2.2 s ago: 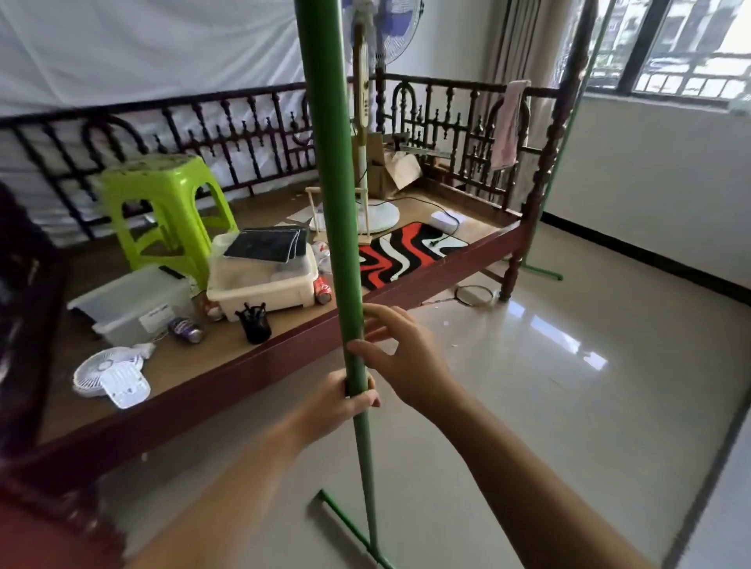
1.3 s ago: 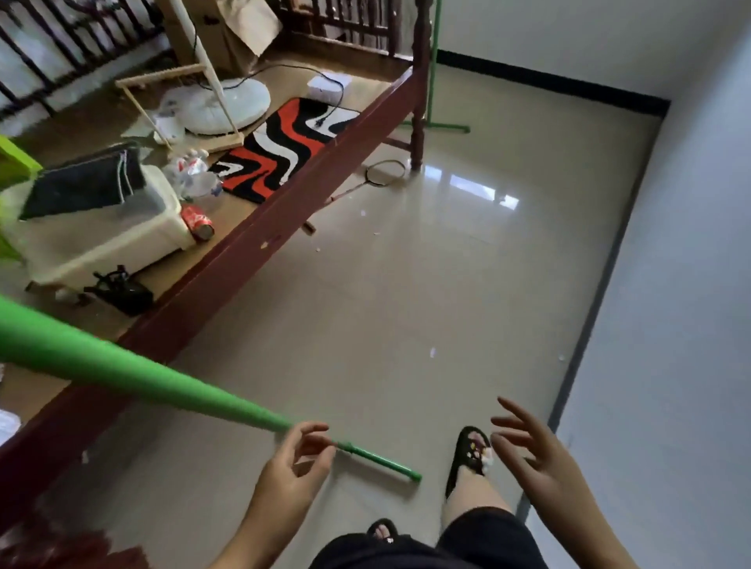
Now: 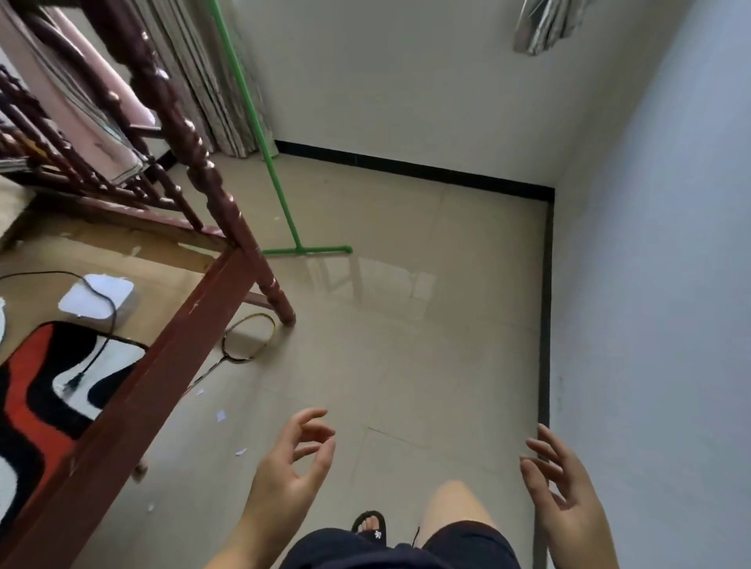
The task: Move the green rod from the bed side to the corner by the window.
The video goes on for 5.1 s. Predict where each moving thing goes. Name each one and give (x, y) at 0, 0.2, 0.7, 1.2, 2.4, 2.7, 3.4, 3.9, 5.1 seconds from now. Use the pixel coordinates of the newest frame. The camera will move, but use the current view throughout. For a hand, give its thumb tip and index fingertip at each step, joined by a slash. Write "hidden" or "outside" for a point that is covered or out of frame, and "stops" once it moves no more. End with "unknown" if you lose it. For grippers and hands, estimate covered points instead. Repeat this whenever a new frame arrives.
green rod with T-shaped base: (244, 94) (244, 94) (244, 94) (244, 94) (180, 47) (190, 21) outside outside outside
left hand: (337, 442)/(336, 419) (373, 317)/(372, 301) (404, 169)/(401, 152) (361, 80)/(355, 65) (233, 38)/(220, 41) (224, 34)/(223, 41) (402, 31)/(407, 34) (535, 12)/(540, 15) outside
right hand: (519, 463)/(531, 426) (515, 324)/(524, 296) (490, 152)/(489, 130) (423, 66)/(419, 52) outside outside outside outside outside

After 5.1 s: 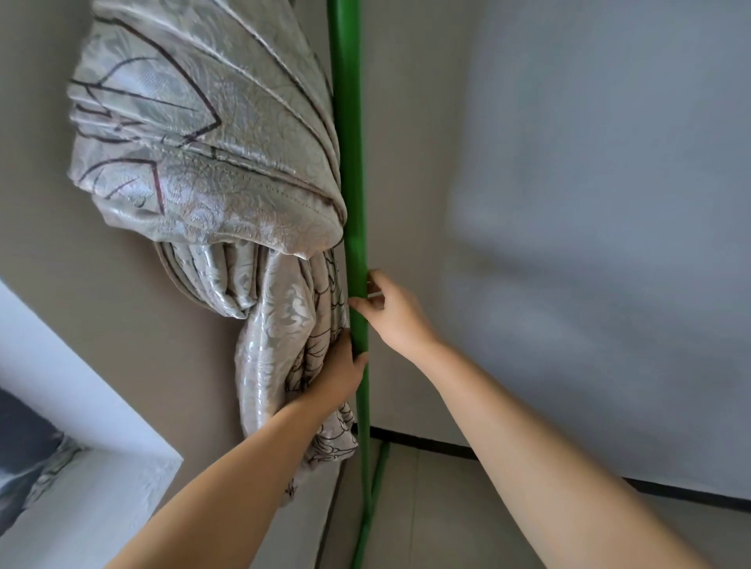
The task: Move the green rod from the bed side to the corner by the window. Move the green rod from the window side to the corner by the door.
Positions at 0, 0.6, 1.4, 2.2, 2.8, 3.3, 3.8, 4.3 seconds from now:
green rod with T-shaped base: (358, 287) (412, 377) hidden hidden hidden hidden hidden hidden
left hand: (368, 351)/(358, 333) outside/(544, 561) outside unknown
right hand: (347, 298)/(354, 278) outside unknown

